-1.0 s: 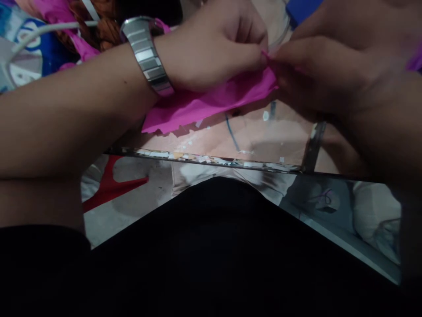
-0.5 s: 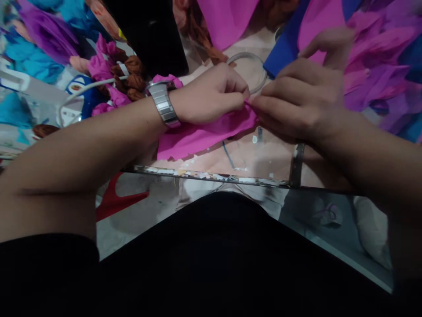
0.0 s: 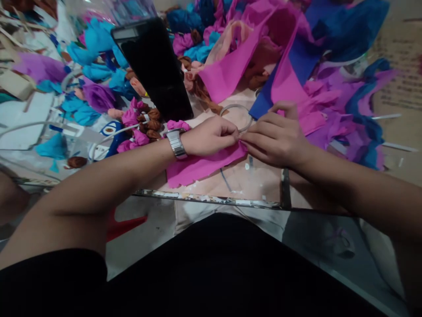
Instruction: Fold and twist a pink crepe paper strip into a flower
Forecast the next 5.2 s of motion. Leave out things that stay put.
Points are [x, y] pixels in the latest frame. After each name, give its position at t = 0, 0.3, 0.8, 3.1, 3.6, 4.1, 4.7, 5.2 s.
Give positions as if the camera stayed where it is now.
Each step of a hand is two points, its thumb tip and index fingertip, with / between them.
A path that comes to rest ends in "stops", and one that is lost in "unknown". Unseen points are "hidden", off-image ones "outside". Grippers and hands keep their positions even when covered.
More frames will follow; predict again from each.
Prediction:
pink crepe paper strip: [206, 164] [206, 165] [208, 164] [220, 158] [217, 158] [222, 152] [227, 147] [224, 149]
left hand: [237, 141]/[228, 147] [238, 136]/[229, 145] [240, 132]/[227, 141] [240, 131]/[233, 137] [242, 128]/[241, 133] [243, 127]/[238, 132] [239, 127]/[233, 130] [242, 130]/[231, 131]
right hand: [243, 141]/[243, 136] [241, 135]/[242, 132] [242, 130]/[244, 127] unknown

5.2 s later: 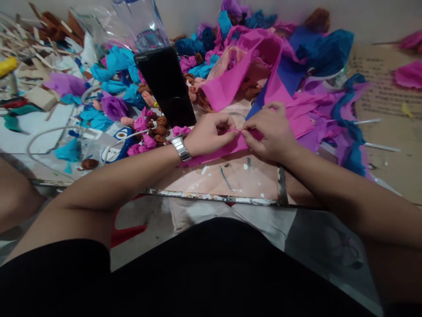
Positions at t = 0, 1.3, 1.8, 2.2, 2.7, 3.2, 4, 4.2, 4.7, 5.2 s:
pink crepe paper strip: [224, 151] [218, 155] [218, 155] [226, 162] [224, 165] [224, 166] [216, 156] [216, 157] [218, 161] [214, 159]
left hand: [239, 133]/[230, 135] [238, 135]/[232, 141] [242, 133]/[232, 139] [238, 147]/[235, 150] [237, 153]/[237, 156] [237, 154]/[236, 157] [240, 132]/[232, 139] [240, 132]/[236, 138] [239, 137]/[237, 140] [238, 135]/[230, 142]
right hand: [241, 131]/[242, 130] [242, 132]/[239, 132] [244, 133]/[241, 132] [212, 120]/[218, 114] [182, 124]/[197, 109] [181, 123]/[197, 111] [239, 136]/[237, 130] [241, 135]/[240, 133] [243, 135]/[242, 134] [243, 137]/[241, 136]

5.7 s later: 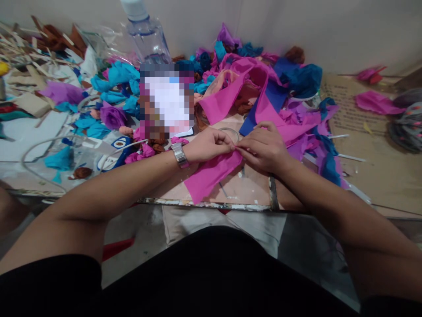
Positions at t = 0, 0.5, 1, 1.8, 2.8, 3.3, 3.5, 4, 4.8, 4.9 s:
pink crepe paper strip: [212, 173] [210, 175] [213, 174] [219, 166] [215, 173] [212, 174] [214, 172] [224, 166] [219, 171] [220, 169]
left hand: [235, 149]/[230, 153] [233, 148]/[229, 149] [232, 147]/[231, 149] [231, 145]/[231, 143] [238, 152]/[227, 156] [240, 148]/[227, 154] [238, 148]/[228, 153] [228, 149]/[229, 150] [236, 150]/[231, 154] [237, 150]/[227, 157]

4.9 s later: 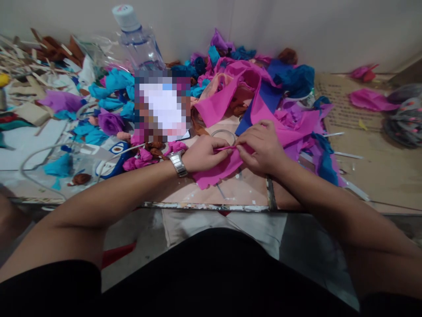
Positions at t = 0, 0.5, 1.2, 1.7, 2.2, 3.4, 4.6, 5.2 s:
pink crepe paper strip: [217, 171] [218, 166] [219, 165] [219, 166] [217, 165] [228, 160] [222, 164] [223, 163]

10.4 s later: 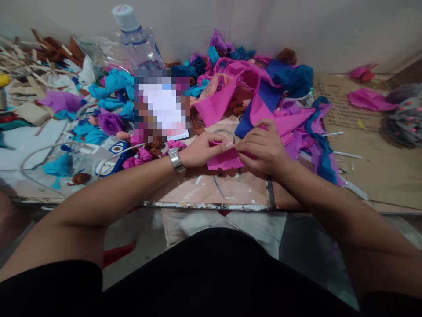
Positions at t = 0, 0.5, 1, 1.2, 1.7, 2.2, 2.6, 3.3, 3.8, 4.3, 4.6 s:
pink crepe paper strip: [226, 159] [226, 161] [228, 158] [228, 158] [230, 159] [231, 159] [231, 161] [230, 164] stops
left hand: [238, 145]/[221, 154] [234, 150]/[225, 155] [230, 150]/[228, 151] [229, 151]/[227, 151] [227, 149]/[227, 151] [226, 150]/[226, 152] [230, 153]/[228, 153] [229, 157]/[222, 159] [228, 159]/[224, 160] [228, 160]/[224, 161] [228, 163]/[225, 163]
right hand: [236, 149]/[236, 150] [236, 148]/[234, 149] [233, 148]/[234, 146] [233, 148]/[234, 146] [235, 148]/[235, 147] [234, 148]/[235, 148] [235, 150]/[235, 149] [231, 153]/[230, 153] stops

